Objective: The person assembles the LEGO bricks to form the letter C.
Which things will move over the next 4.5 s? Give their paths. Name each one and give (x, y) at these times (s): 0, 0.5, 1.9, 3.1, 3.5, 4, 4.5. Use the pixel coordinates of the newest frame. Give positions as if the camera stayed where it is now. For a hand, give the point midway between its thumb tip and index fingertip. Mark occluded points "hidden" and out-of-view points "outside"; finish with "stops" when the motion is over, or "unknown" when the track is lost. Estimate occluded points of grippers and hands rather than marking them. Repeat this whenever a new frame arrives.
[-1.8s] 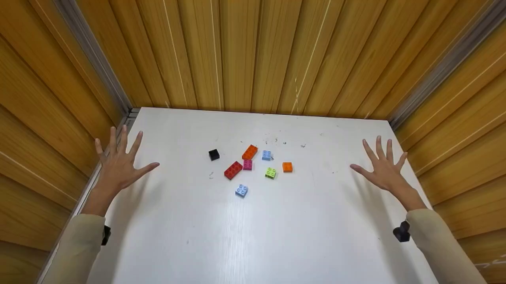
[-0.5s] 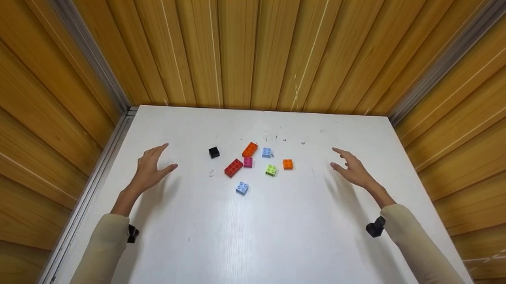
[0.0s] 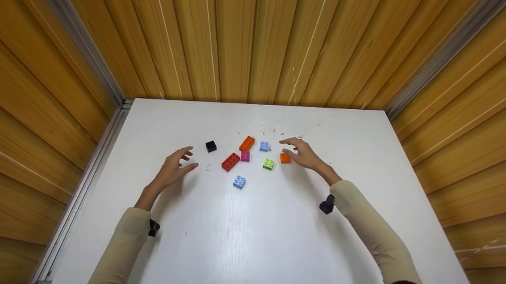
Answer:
red long LEGO brick: (230, 162) (230, 162) (231, 162) (251, 174) (255, 189) stops
left hand: (199, 158) (217, 168) (233, 168) (250, 178) (255, 193) stops
right hand: (287, 150) (253, 150) (240, 160) (260, 174) (265, 191) (264, 192) (266, 188)

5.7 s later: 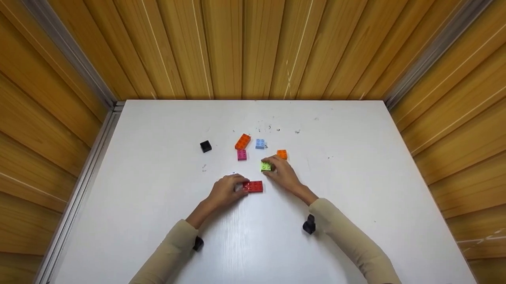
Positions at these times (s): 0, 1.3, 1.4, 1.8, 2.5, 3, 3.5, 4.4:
lime green square LEGO brick: (266, 166) (264, 184) (263, 184) (263, 184) stops
left hand: (253, 189) (253, 189) (253, 189) (253, 188) (242, 179) (240, 182) (241, 179) (248, 183)
right hand: (267, 169) (264, 187) (264, 188) (264, 189) (264, 186) stops

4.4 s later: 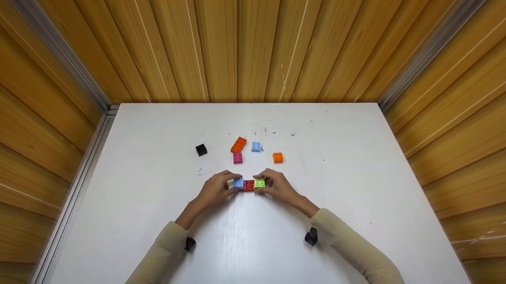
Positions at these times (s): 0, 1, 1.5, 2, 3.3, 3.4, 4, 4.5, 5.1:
magenta square LEGO brick: (237, 158) (237, 158) (237, 158) (237, 158) (234, 167) (233, 167) (231, 168) (236, 178) (237, 178)
left hand: (244, 186) (247, 186) (246, 180) (240, 162) (238, 170) (237, 170) (234, 172) (239, 180) (242, 181)

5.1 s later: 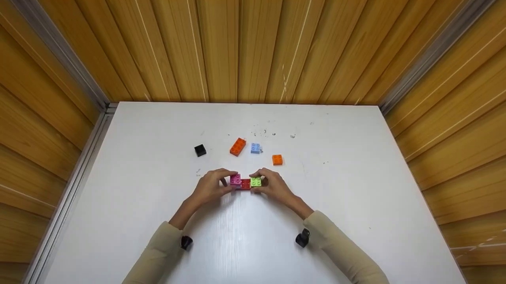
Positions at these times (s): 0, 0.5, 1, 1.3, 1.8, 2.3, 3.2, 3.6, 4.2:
black square LEGO brick: (200, 150) (200, 150) (200, 150) (200, 150) (200, 150) (200, 150) (202, 152) (206, 154) (215, 160)
left hand: (240, 183) (241, 184) (242, 184) (242, 182) (217, 165) (202, 155) (205, 155) (211, 158) (219, 164)

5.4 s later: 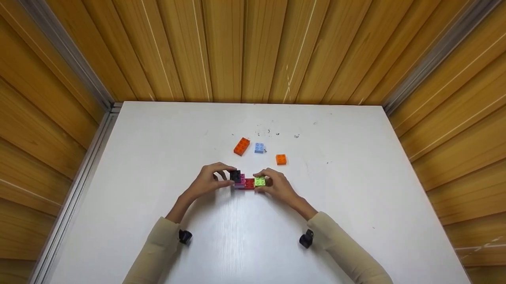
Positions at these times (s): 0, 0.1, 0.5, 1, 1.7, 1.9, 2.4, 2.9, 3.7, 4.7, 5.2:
light blue square LEGO brick: (259, 148) (259, 148) (259, 148) (259, 148) (259, 148) (259, 148) (259, 148) (259, 148) (248, 162) (225, 165) (230, 156)
left hand: (239, 180) (240, 180) (243, 180) (243, 180) (243, 181) (243, 181) (247, 161) (262, 151) (252, 165) (232, 169) (238, 160)

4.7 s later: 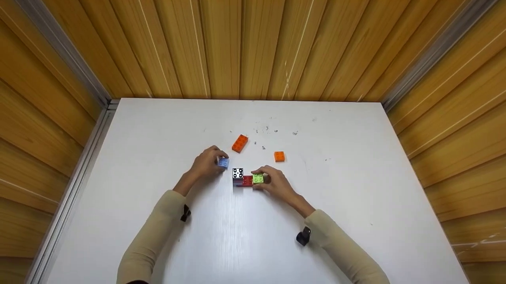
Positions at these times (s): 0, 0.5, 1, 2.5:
light blue square LEGO brick: (223, 163) (228, 154) (235, 166) (236, 166)
left hand: (230, 166) (236, 158) (242, 170) (243, 172)

